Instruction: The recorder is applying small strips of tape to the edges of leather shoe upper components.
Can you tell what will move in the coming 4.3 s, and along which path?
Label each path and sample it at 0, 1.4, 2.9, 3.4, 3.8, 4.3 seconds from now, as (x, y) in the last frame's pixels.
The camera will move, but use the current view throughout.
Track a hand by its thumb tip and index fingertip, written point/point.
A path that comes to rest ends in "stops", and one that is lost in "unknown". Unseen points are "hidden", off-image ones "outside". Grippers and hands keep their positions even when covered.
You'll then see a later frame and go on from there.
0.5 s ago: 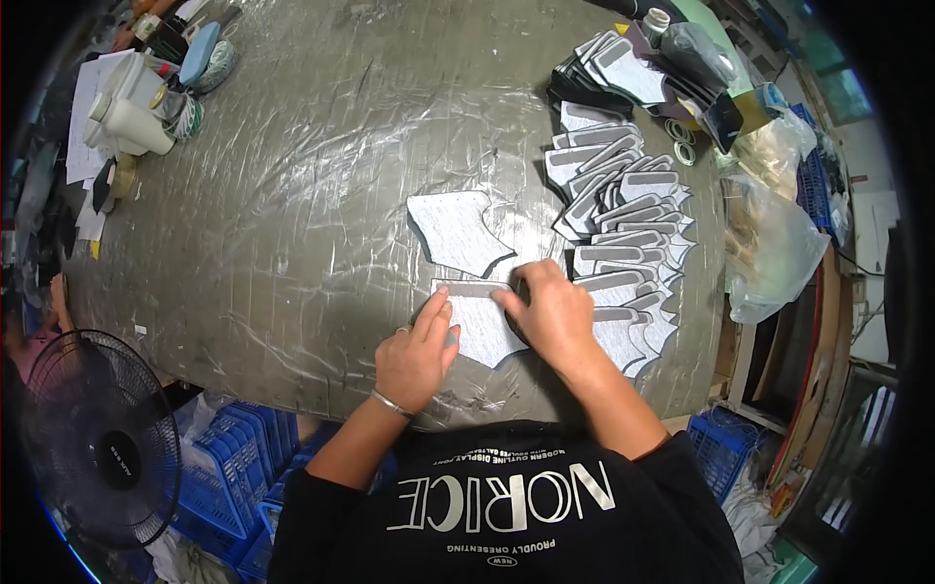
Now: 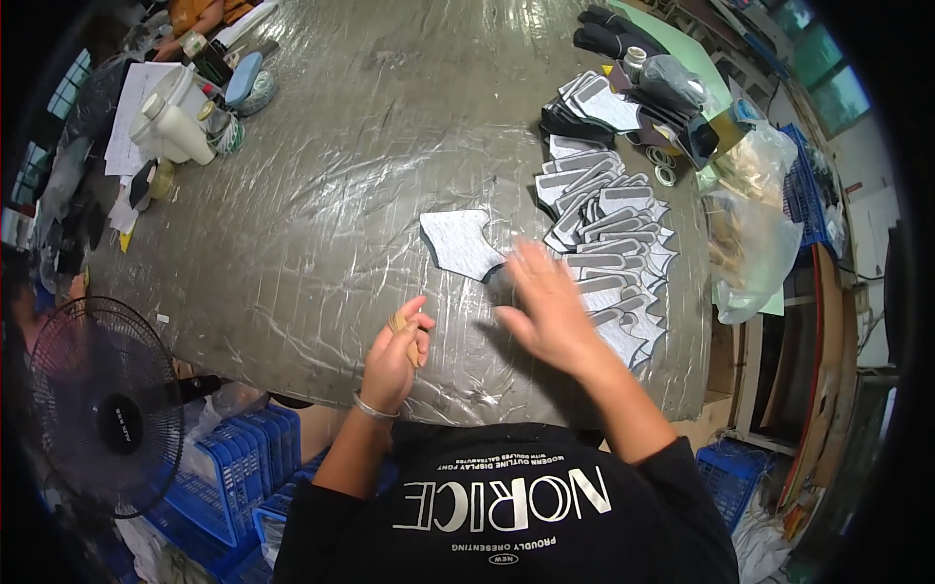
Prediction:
light grey shoe upper piece: (459, 242) (459, 242) (480, 326) stops
grey adhesive tape strip: (408, 337) (499, 354) (478, 311) (473, 301) stops
left hand: (412, 320)/(427, 304) (485, 367)/(490, 346) (452, 337)/(446, 313) (458, 344)/(452, 319) stops
right hand: (513, 311)/(523, 260) (506, 354)/(496, 353) (509, 317)/(510, 328) (499, 306)/(500, 319) (499, 306)/(501, 320) (499, 306)/(509, 320)

